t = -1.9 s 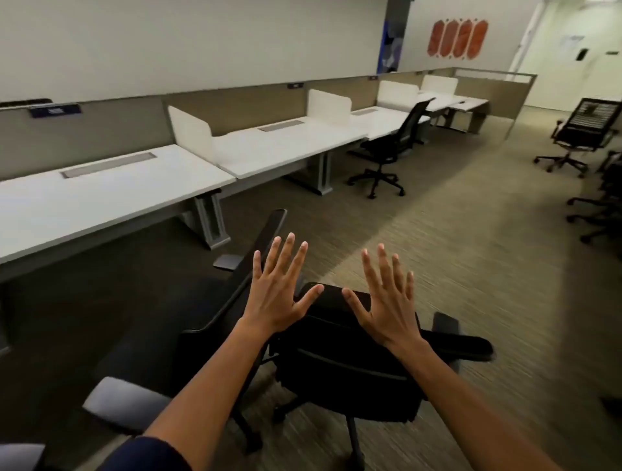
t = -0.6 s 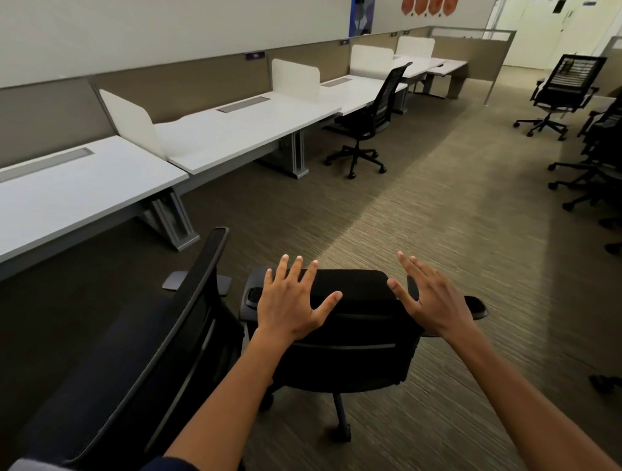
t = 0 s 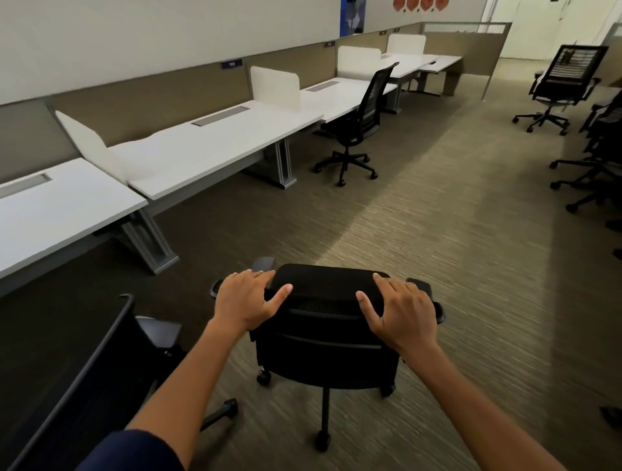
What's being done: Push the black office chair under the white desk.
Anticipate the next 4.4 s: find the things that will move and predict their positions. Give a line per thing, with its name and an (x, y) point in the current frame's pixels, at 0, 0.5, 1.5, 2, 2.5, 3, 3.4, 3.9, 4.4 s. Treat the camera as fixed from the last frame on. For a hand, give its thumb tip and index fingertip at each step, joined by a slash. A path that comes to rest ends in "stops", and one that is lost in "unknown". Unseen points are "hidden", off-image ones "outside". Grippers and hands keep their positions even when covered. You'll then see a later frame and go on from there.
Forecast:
black mesh-back office chair: (328, 325) (347, 280) (353, 218) (350, 203) (328, 193) (299, 179) (284, 175) (275, 177) (251, 193)
left hand: (288, 285)/(271, 276) (314, 226)/(288, 243) (335, 160)/(316, 181) (340, 146)/(326, 167) (319, 127)/(308, 151) (295, 117)/(285, 135) (283, 110)/(275, 127) (274, 110)/(261, 119) (268, 125)/(249, 122)
right hand: (360, 292)/(378, 281) (365, 228)/(385, 247) (372, 166)/(392, 175) (373, 147)/(387, 155) (348, 129)/(359, 139) (323, 113)/(331, 124) (308, 104)/(315, 113) (293, 102)/(302, 112) (275, 110)/(267, 107)

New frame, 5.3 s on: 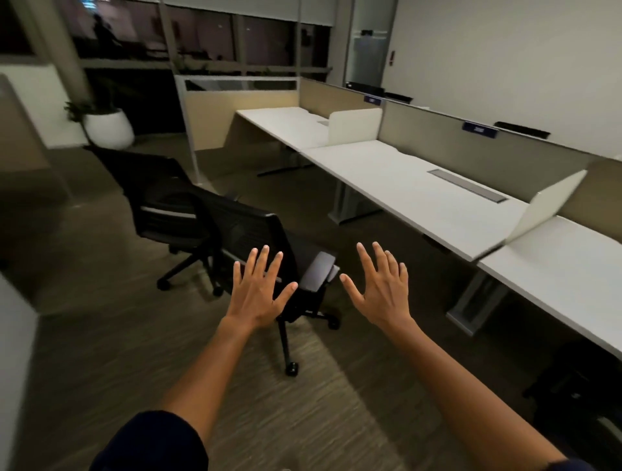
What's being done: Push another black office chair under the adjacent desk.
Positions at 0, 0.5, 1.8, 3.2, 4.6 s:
black mesh-back office chair: (267, 254) (267, 254) (238, 241) (314, 220) (370, 211)
left hand: (292, 282)/(278, 252) (209, 219)/(201, 196) (203, 184)/(215, 183) (301, 168)/(305, 169) (367, 158)/(372, 155)
right hand: (345, 274)/(362, 246) (251, 214)/(271, 197) (234, 195)/(244, 217) (332, 174)/(336, 195) (405, 167)/(420, 172)

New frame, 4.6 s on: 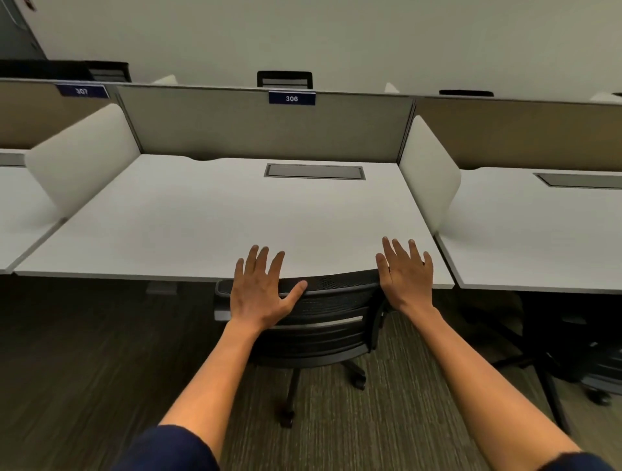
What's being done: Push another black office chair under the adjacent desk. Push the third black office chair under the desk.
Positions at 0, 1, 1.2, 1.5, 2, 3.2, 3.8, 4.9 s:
black mesh-back office chair: (313, 320) (133, 335) stops
left hand: (303, 281)/(279, 251) (147, 468)/(95, 406) outside unknown
right hand: (381, 255)/(387, 238) (248, 351)/(271, 291) outside/(155, 407) unknown

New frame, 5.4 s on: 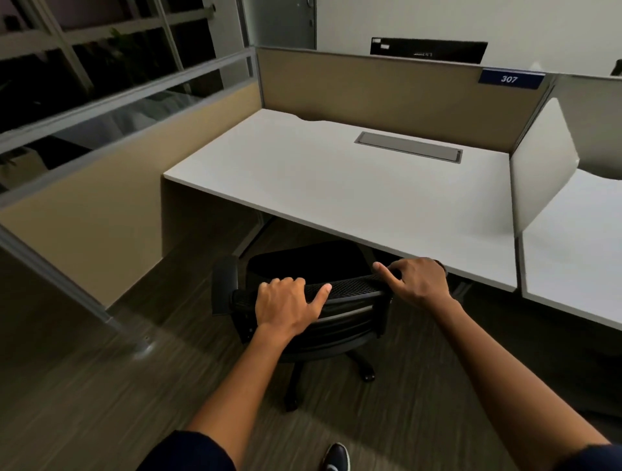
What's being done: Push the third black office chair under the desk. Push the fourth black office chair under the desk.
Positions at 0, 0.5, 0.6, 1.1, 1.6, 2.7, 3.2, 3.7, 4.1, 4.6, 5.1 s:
black mesh-back office chair: (316, 309) (312, 274) (306, 272) (266, 267) (265, 253) (286, 228) (339, 277) stops
left hand: (327, 287)/(297, 299) (304, 242)/(283, 255) (294, 240)/(275, 251) (234, 228)/(240, 212) (242, 206)/(246, 184) (268, 185)/(269, 167) (268, 224)/(269, 189) (313, 293)/(320, 246) (452, 431)/(475, 367) outside outside
right hand: (376, 264)/(386, 272) (347, 233)/(370, 255) (337, 233)/(362, 256) (264, 240)/(301, 226) (268, 218)/(302, 197) (294, 192)/(322, 175) (292, 214)/(324, 193) (333, 293)/(383, 272) outside outside unknown

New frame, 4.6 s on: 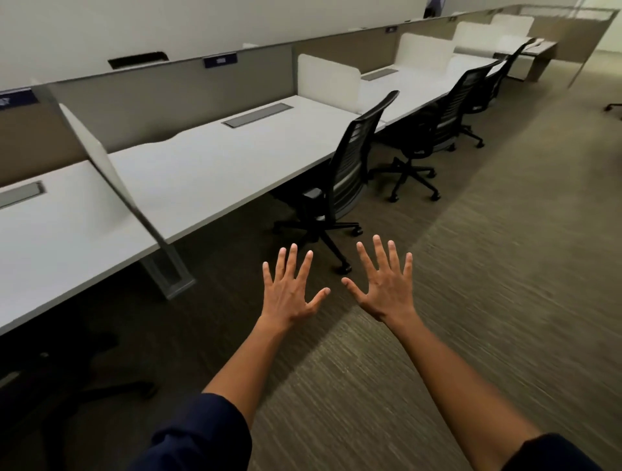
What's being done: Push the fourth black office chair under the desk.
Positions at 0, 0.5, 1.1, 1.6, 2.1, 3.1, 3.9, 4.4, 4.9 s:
black mesh-back office chair: (335, 180) (335, 180) (335, 180) (335, 180) (333, 188) (342, 209) (329, 212) (318, 209) (308, 205)
left hand: (326, 288)/(307, 250) (394, 214)/(382, 188) (408, 132)/(397, 113) (389, 103)/(373, 91) (377, 108)/(368, 124) (383, 123)/(367, 148) (365, 128)/(338, 130) (352, 120)/(326, 117) (338, 115)/(311, 112)
right hand: (346, 278)/(363, 243) (410, 210)/(425, 185) (410, 134)/(417, 119) (394, 96)/(389, 85) (382, 100)/(382, 110) (398, 120)/(405, 130) (381, 120)/(369, 115) (366, 116)/(354, 103) (351, 111)/(341, 96)

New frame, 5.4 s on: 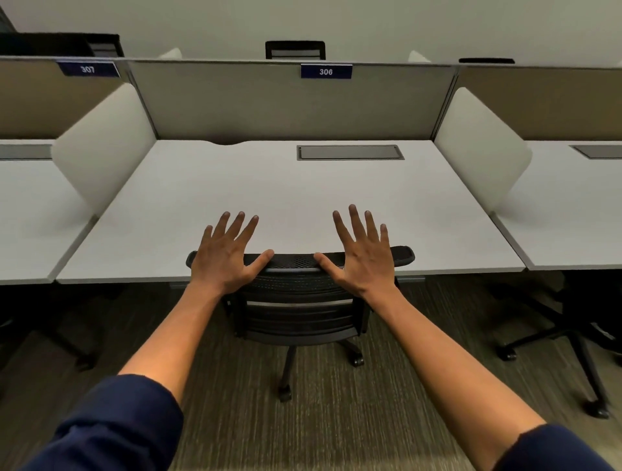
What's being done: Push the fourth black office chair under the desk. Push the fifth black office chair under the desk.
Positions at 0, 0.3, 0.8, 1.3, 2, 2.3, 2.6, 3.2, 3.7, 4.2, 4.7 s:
black mesh-back office chair: (595, 309) (595, 309) (595, 309) (595, 309) (595, 309) (595, 309) (595, 309) (595, 309) outside outside outside
black mesh-back office chair: (296, 299) (299, 300) (291, 285) stops
left hand: (270, 250)/(253, 216) (264, 248)/(247, 213) (307, 329)/(282, 275) (440, 426)/(411, 344) outside outside outside outside outside outside outside
right hand: (318, 256)/(339, 210) (318, 249)/(334, 210) (331, 314)/(356, 266) (462, 405)/(497, 351) outside outside outside outside outside outside outside

